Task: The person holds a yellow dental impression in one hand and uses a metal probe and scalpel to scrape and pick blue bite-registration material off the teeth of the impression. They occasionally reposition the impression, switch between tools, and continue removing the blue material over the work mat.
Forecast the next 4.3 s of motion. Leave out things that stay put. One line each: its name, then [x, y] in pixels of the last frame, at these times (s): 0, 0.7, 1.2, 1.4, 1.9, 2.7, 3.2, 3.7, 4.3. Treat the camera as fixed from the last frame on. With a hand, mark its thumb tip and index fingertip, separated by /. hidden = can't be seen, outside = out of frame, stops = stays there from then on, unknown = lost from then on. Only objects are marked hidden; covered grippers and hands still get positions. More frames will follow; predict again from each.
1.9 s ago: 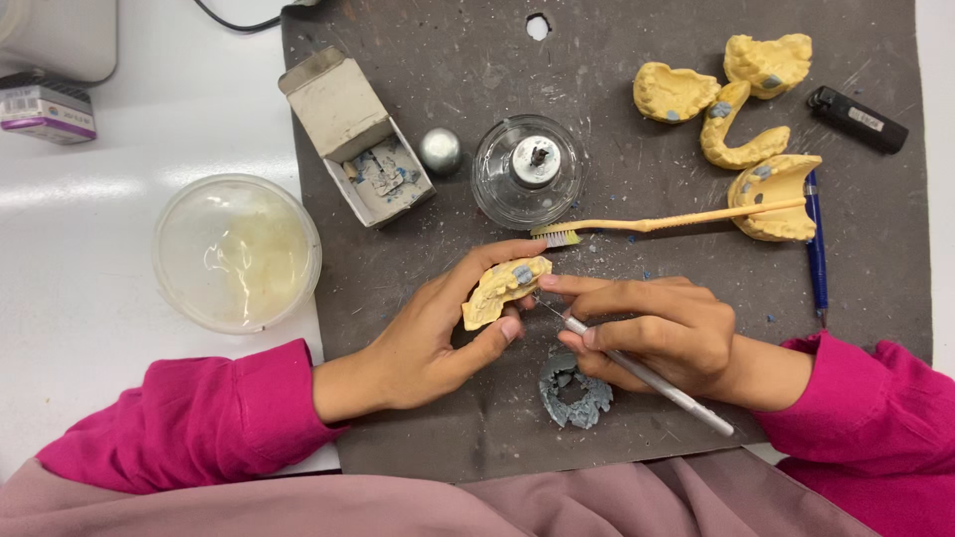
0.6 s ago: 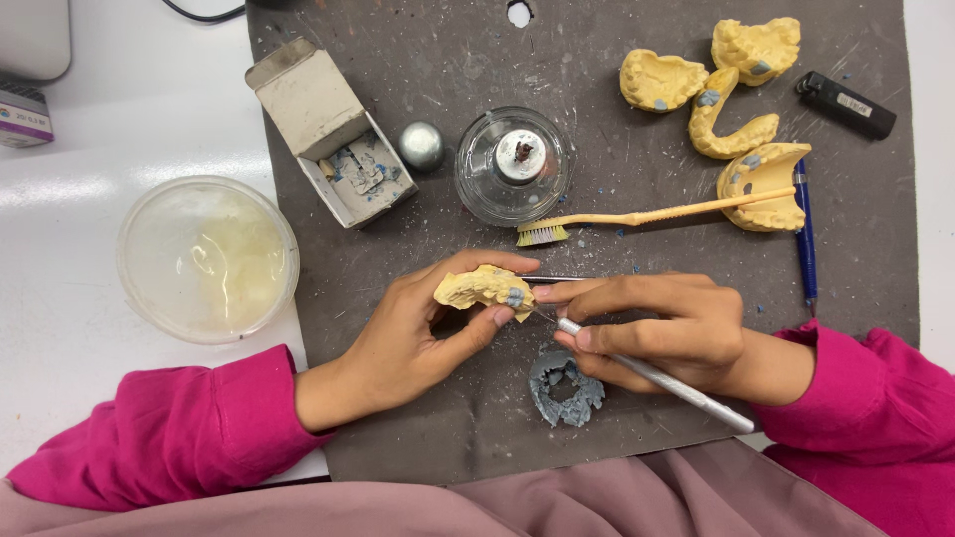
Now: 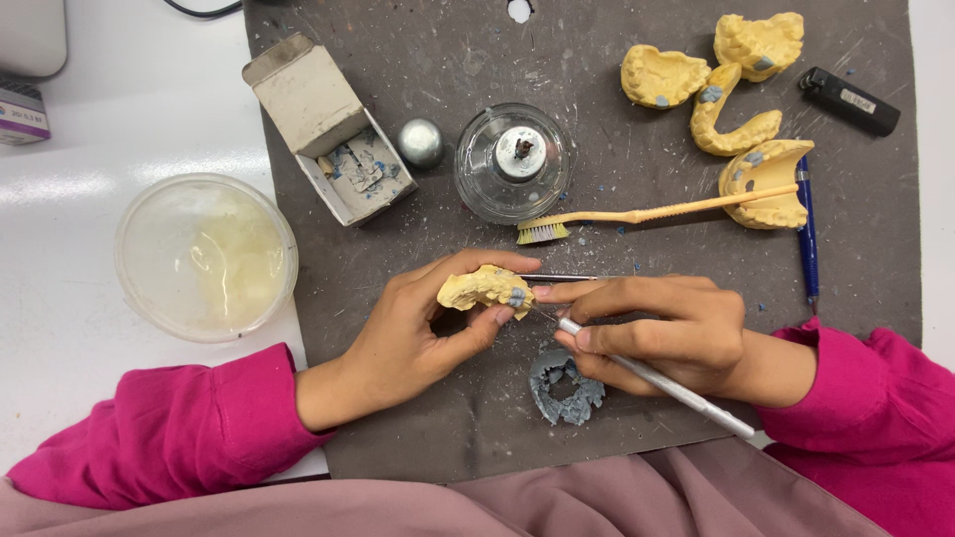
right hand: [568, 344]/[579, 334] [564, 344]/[575, 330] [566, 336]/[582, 328] [564, 334]/[592, 335] [558, 334]/[589, 335] [561, 336]/[580, 330] [568, 342]/[585, 331] [566, 363]/[591, 350] [570, 359]/[593, 348]

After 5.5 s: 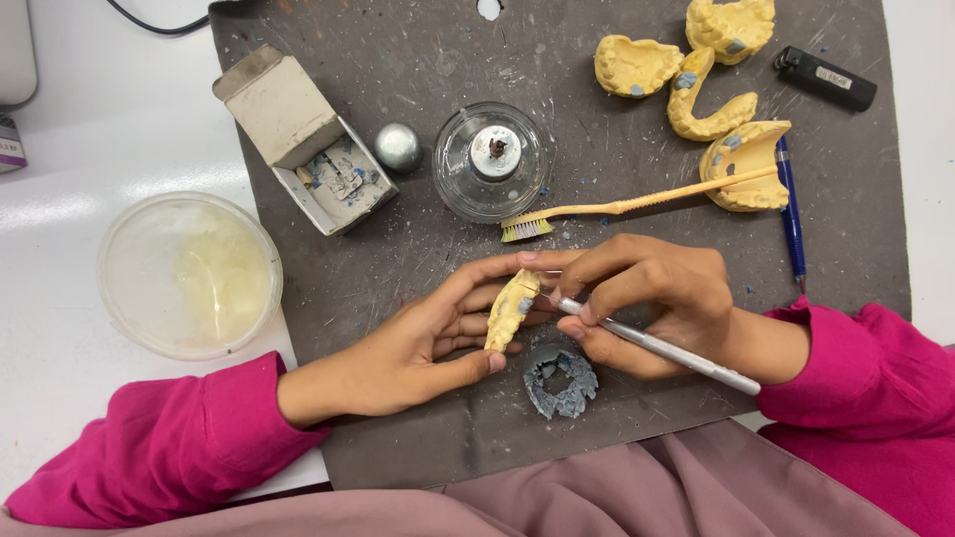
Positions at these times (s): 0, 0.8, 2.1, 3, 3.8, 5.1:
left hand: [500, 361]/[531, 258] [500, 346]/[523, 244] [490, 343]/[520, 255] [490, 339]/[520, 252] [497, 347]/[519, 248] [494, 348]/[522, 253]

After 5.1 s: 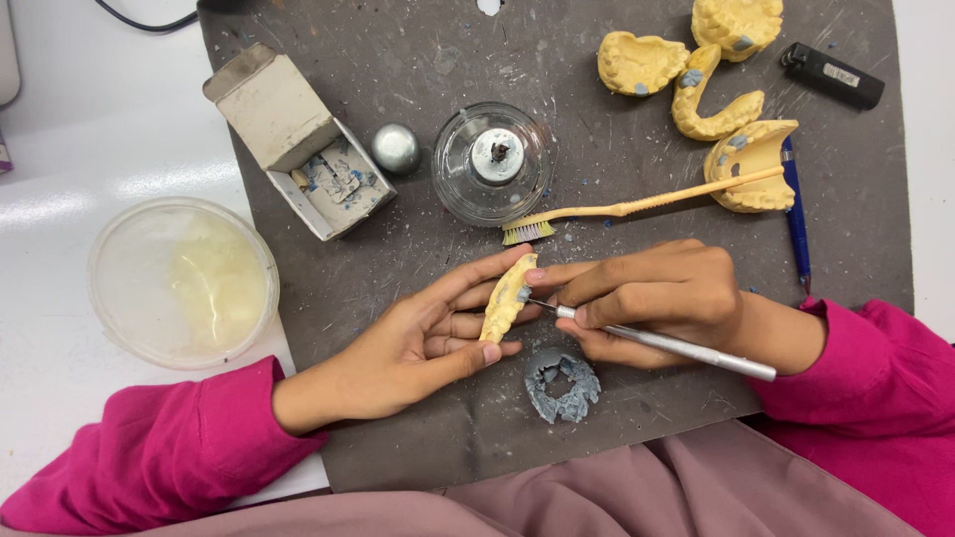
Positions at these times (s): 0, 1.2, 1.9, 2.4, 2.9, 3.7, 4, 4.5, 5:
silver scalpel: [657, 340] [656, 341] [661, 343] [660, 342] [656, 346] [662, 332] [674, 341] [663, 361] [660, 366]
right hand: [562, 319]/[586, 317] [565, 320]/[589, 317] [568, 327]/[596, 316] [565, 323]/[594, 316] [569, 334]/[591, 328] [576, 313]/[592, 314] [581, 331]/[598, 318] [561, 323]/[601, 328] [556, 323]/[595, 327]

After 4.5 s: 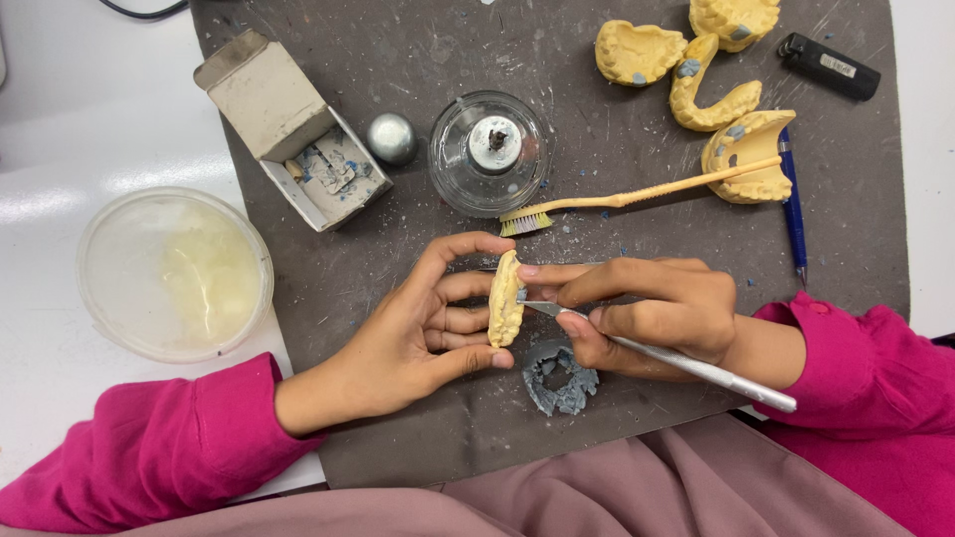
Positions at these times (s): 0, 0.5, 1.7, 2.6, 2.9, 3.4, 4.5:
yellow partial dental cast with blue wax: [506, 298] [506, 297] [507, 299] [504, 292] [501, 291] [476, 286] [473, 299]
silver scalpel: [661, 354] [658, 359] [660, 346] [667, 337] [642, 332] [689, 253] [671, 331]
yellow toothbrush: [642, 194] [642, 194] [642, 194] [642, 194] [642, 194] [642, 194] [580, 275]
left hand: [499, 356]/[504, 245] [502, 352]/[504, 243] [500, 353]/[509, 243] [493, 336]/[526, 247] [481, 319]/[524, 249] [474, 321]/[508, 247] [489, 315]/[511, 275]
right hand: [558, 317]/[598, 321] [553, 317]/[592, 320] [556, 316]/[582, 320] [565, 306]/[590, 311] [568, 284]/[522, 281] [598, 224]/[606, 199] [579, 282]/[630, 287]

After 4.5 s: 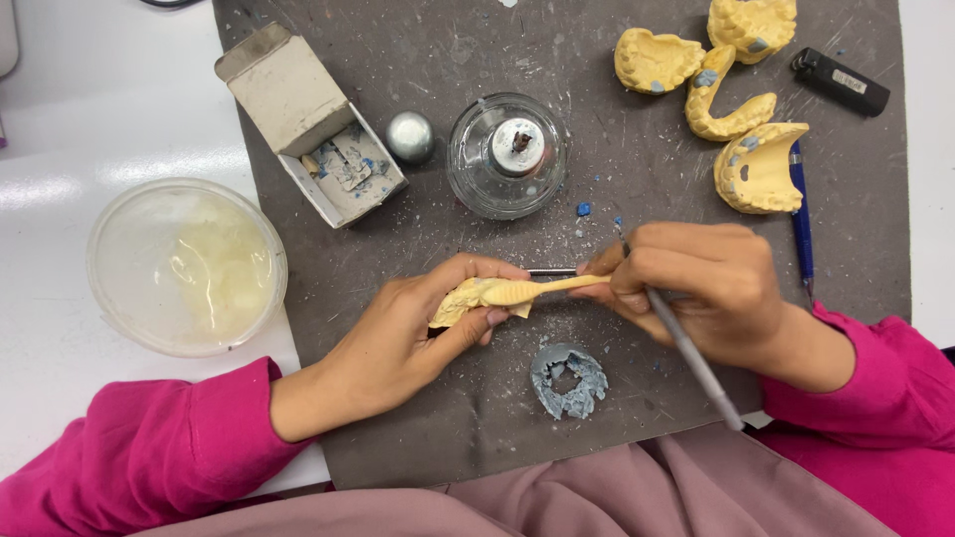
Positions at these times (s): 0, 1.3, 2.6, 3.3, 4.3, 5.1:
yellow partial dental cast with blue wax: [480, 300] [478, 298] [517, 306] [516, 305] [488, 323] [490, 326]
silver scalpel: [679, 337] [760, 311] [669, 371] [667, 364] [672, 350] [672, 329]
yellow toothbrush: [589, 279] [647, 202] stops
left hand: [496, 316]/[519, 277] [495, 323]/[492, 271] [517, 363]/[535, 261] [517, 359]/[534, 260] [516, 345]/[533, 296] [514, 350]/[533, 304]
right hand: [587, 286]/[639, 292] [614, 261]/[662, 230] [560, 346]/[585, 326] stops

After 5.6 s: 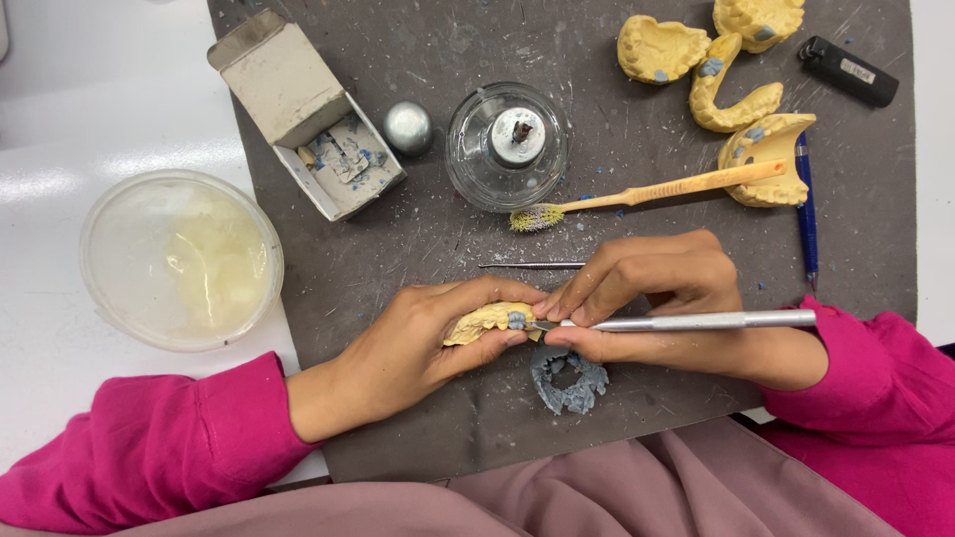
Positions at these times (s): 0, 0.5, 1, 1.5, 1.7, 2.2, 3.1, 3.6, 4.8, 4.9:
yellow partial dental cast with blue wax: [491, 322] [490, 322] [491, 319] [495, 317] [495, 317] [512, 307] [519, 302] [522, 314] stops
silver scalpel: [673, 322] [676, 323] [690, 314] [629, 230] [605, 228] [628, 222] stops
thin metal dental probe: [575, 265] [575, 265] [575, 265] [575, 265] [614, 262] [628, 236] [699, 293] [704, 377] [695, 398] [692, 401]
left hand: [514, 348]/[536, 298] [513, 347]/[534, 297] [514, 345]/[536, 299] [514, 341]/[540, 298] [514, 341]/[540, 298] [488, 297]/[539, 282] [508, 329]/[528, 249] [516, 343]/[536, 262] stops
right hand: [564, 337]/[587, 322] [564, 335]/[593, 326] [578, 324]/[611, 319] [603, 268]/[628, 222] [608, 253]/[634, 215] [626, 248]/[638, 224] [581, 308]/[600, 288] [568, 351]/[590, 337] [586, 350]/[565, 317] [587, 354]/[560, 319]

